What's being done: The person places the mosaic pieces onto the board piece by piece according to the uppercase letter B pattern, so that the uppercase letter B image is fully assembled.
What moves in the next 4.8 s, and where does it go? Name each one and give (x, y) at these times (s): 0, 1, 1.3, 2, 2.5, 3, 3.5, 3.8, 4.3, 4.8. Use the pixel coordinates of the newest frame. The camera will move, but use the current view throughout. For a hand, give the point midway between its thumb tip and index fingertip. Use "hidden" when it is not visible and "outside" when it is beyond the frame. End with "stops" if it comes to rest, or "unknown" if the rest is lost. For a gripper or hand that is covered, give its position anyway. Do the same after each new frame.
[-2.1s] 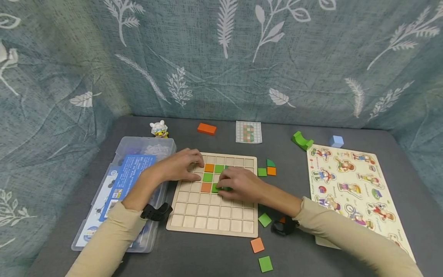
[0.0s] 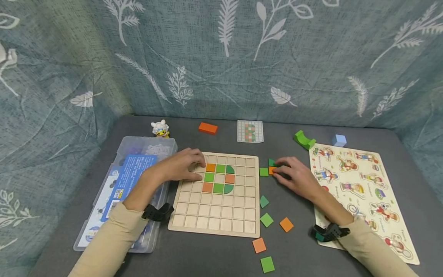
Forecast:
orange square tile: (272, 171) (243, 186) (221, 198) (216, 199) stops
right hand: (264, 173) (236, 189) (213, 200) (207, 202) (209, 201) (257, 217) (280, 232) stops

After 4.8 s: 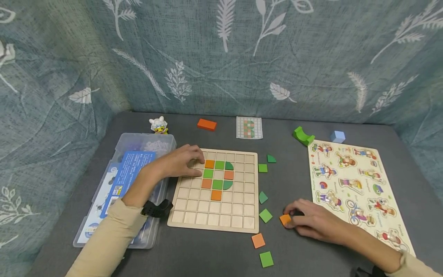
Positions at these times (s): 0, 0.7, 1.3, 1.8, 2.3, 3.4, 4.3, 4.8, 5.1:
orange square tile: (285, 219) (262, 215) (210, 205) (202, 205) stops
orange square tile: (258, 241) (258, 241) (258, 241) (258, 241) (258, 241) (258, 241) (267, 235) (257, 224) (234, 223)
right hand: (278, 225) (251, 218) (202, 209) (194, 206) (194, 207) (251, 239) (261, 237) (248, 225) (228, 223)

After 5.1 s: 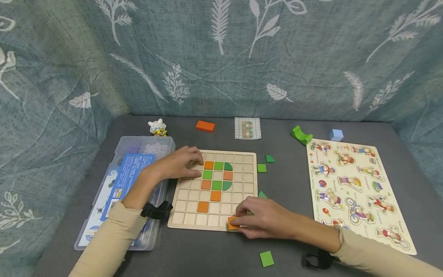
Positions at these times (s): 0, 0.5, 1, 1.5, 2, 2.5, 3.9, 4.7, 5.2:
orange square tile: (233, 223) (213, 219) stops
dark green quarter-circle tile: (270, 158) (270, 158) (270, 158) (270, 158) (270, 158) (269, 157) (270, 158) (227, 197) (226, 196)
right hand: (227, 223) (205, 220) (205, 220) (204, 220) (223, 194) (258, 155) (259, 158) (216, 195) (215, 195)

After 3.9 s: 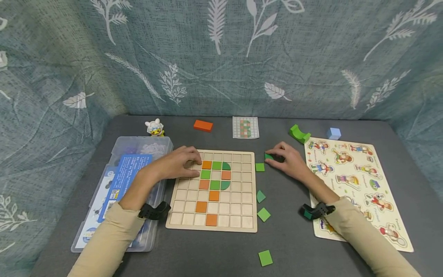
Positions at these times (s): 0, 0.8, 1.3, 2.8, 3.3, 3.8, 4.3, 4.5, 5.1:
dark green quarter-circle tile: (269, 157) (225, 197) stops
light green square tile: (264, 215) hidden hidden (262, 214) (263, 216) (245, 213) (227, 210) (224, 209) (223, 207)
right hand: (257, 157) (214, 196) (213, 195) (255, 218) (256, 218) (235, 216) (218, 213) (215, 212) (214, 210)

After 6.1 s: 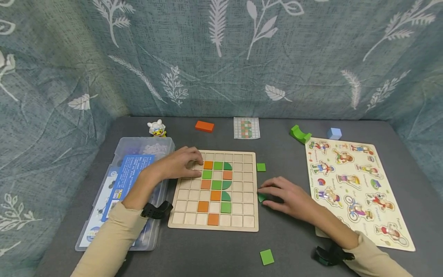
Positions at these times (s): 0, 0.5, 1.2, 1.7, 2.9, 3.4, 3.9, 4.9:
dark green quarter-circle tile: (262, 198) (264, 198) (261, 202) (222, 214) (223, 222) stops
right hand: (251, 196) (257, 200) (251, 200) (213, 211) (216, 219) (217, 221) (215, 220) (244, 232)

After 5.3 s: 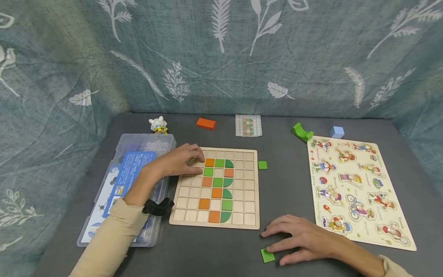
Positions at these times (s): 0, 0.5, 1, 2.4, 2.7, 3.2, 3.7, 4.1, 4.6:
light green square tile: (268, 255) (268, 255) (267, 254) (200, 217) stops
right hand: (263, 252) (263, 255) (261, 255) (194, 215) (194, 213) (194, 215) (195, 217) (230, 172) (255, 159)

